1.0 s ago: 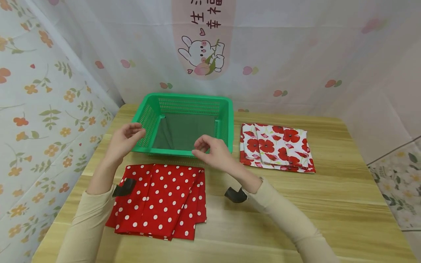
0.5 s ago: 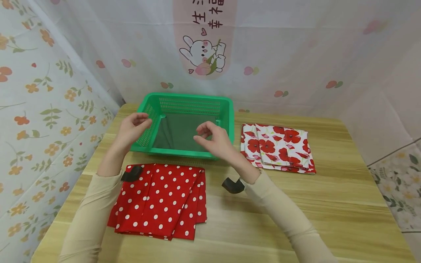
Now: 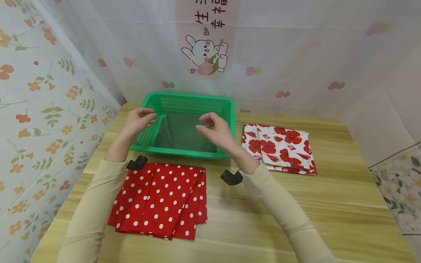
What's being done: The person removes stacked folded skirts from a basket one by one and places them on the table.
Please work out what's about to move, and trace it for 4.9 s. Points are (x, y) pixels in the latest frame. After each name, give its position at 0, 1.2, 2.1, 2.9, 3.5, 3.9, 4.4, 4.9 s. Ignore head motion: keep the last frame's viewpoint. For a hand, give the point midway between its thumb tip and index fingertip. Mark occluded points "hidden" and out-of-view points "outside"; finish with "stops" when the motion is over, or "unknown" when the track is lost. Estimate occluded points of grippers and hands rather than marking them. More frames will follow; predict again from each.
folded dark green skirt: (187, 133) (187, 133) (187, 133) (187, 133) (184, 128) (183, 124) (186, 127) (192, 131)
left hand: (156, 112) (165, 114) (165, 124) (166, 130) (163, 116) (163, 115) (165, 117) (170, 124)
right hand: (201, 124) (208, 118) (214, 128) (207, 133) (211, 120) (214, 115) (218, 117) (226, 122)

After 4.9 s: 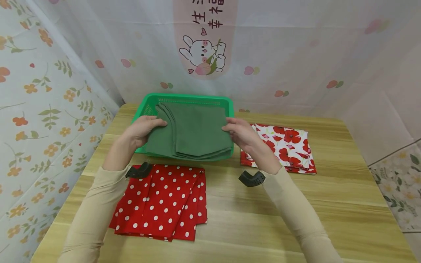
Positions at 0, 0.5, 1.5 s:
folded dark green skirt: (189, 132) (200, 140) (239, 170)
left hand: (168, 125) (175, 135) (211, 165)
right hand: (225, 123) (236, 130) (276, 163)

